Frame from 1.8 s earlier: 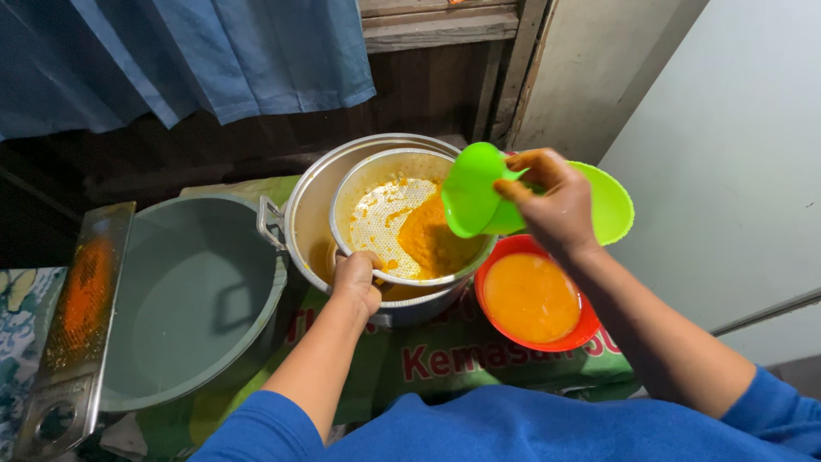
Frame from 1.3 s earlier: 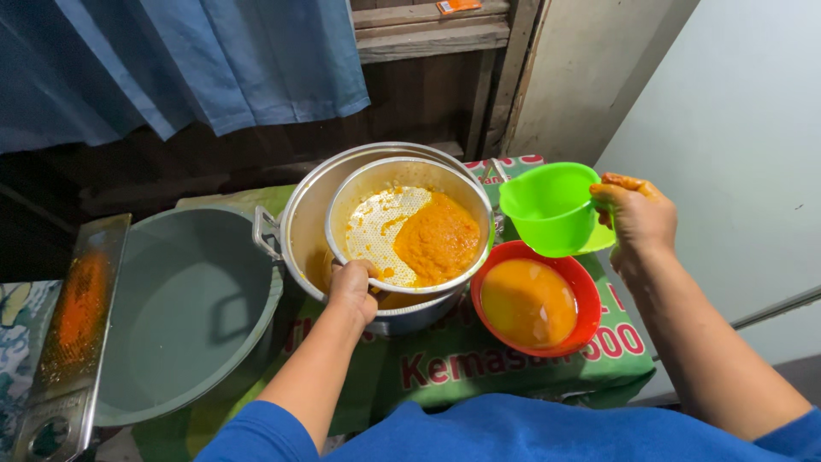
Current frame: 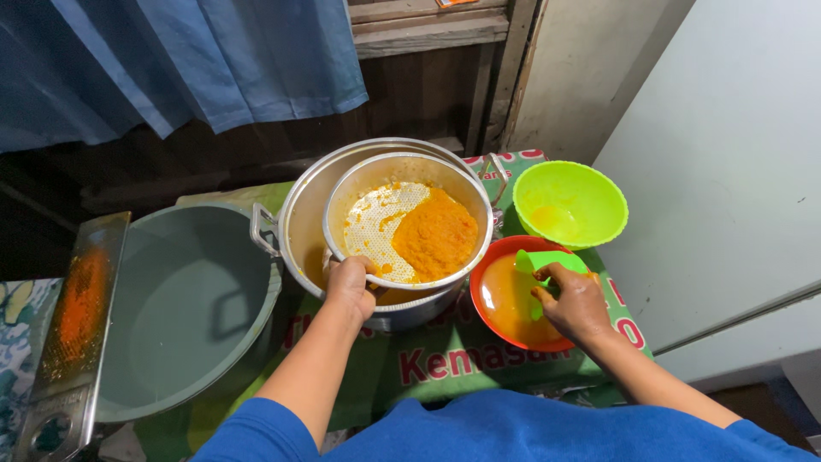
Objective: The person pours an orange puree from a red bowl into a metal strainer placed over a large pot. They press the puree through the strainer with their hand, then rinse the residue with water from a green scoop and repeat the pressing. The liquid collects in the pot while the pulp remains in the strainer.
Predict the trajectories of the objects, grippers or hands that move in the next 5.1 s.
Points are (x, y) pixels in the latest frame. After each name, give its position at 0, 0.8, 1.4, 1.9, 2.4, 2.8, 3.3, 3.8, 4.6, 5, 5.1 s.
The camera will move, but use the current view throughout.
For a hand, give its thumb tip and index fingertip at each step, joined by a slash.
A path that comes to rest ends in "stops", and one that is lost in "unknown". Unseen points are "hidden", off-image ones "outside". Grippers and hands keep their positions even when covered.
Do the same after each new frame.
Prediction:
green plastic scoop with handle: (548, 275) (542, 289) (548, 264) (537, 214) (502, 208) (480, 202) (473, 187) (531, 172) (588, 200) (567, 206) (557, 216)
right hand: (533, 290)/(540, 274) (569, 279)/(574, 271) (593, 253)/(598, 244) (581, 192)/(591, 178) (512, 183)/(522, 168) (483, 191)/(487, 172) (463, 219)/(460, 206) (591, 152)/(593, 145) (621, 200)/(631, 194) (609, 199)/(614, 191) (600, 203)/(604, 195)

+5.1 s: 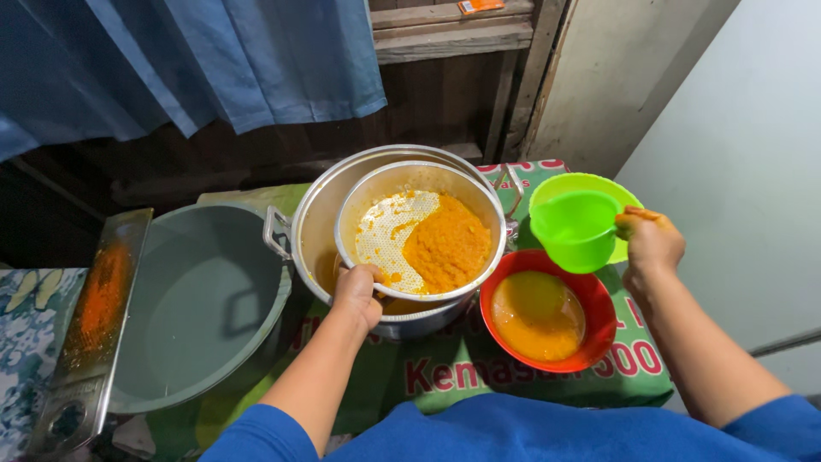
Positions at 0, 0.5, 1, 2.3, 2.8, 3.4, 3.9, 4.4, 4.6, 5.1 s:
green plastic scoop with handle: (576, 230) (554, 287) (541, 304) (566, 233) (514, 217) (489, 218) (473, 198) (486, 198) (533, 193) (567, 277)
right hand: (623, 219)/(627, 211) (556, 306)/(555, 297) (557, 313)/(559, 302) (629, 208)/(633, 192) (538, 184)/(543, 171) (503, 193)/(508, 176) (472, 222)/(468, 209) (521, 184)/(524, 170) (595, 178)/(597, 161) (590, 270)/(599, 262)

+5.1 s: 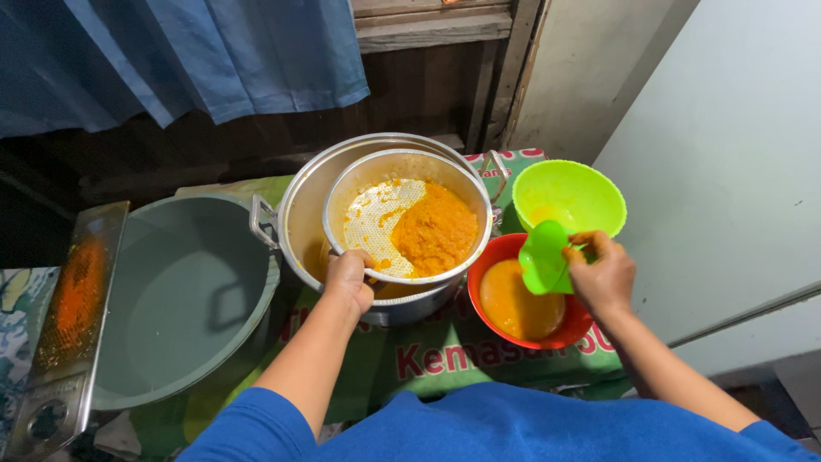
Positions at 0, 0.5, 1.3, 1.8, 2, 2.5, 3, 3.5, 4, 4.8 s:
green plastic scoop with handle: (548, 258) (539, 272) (519, 288) (553, 269) (564, 233) (500, 192) (466, 195) (456, 170) (529, 191) (544, 274)
right hand: (569, 250)/(577, 242) (540, 293)/(539, 282) (545, 283)/(546, 276) (601, 253)/(603, 243) (620, 215)/(623, 204) (531, 165)/(536, 150) (477, 187)/(480, 172) (463, 210)/(458, 198) (583, 177)/(588, 163) (539, 304)/(537, 292)

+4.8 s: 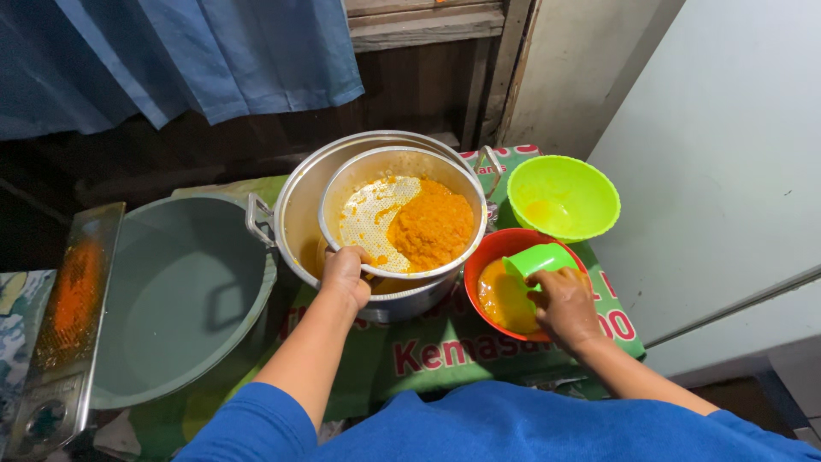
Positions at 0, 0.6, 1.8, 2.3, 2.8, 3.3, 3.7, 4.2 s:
green plastic scoop with handle: (538, 267) (515, 288) (515, 169) (456, 153) (508, 168) (542, 259) (535, 261) (518, 288)
right hand: (533, 297)/(531, 285) (528, 294)/(531, 285) (540, 144)/(548, 126) (454, 192)/(453, 175) (550, 145)/(555, 132) (555, 252)/(563, 244) (531, 294)/(530, 284) (523, 301)/(530, 293)

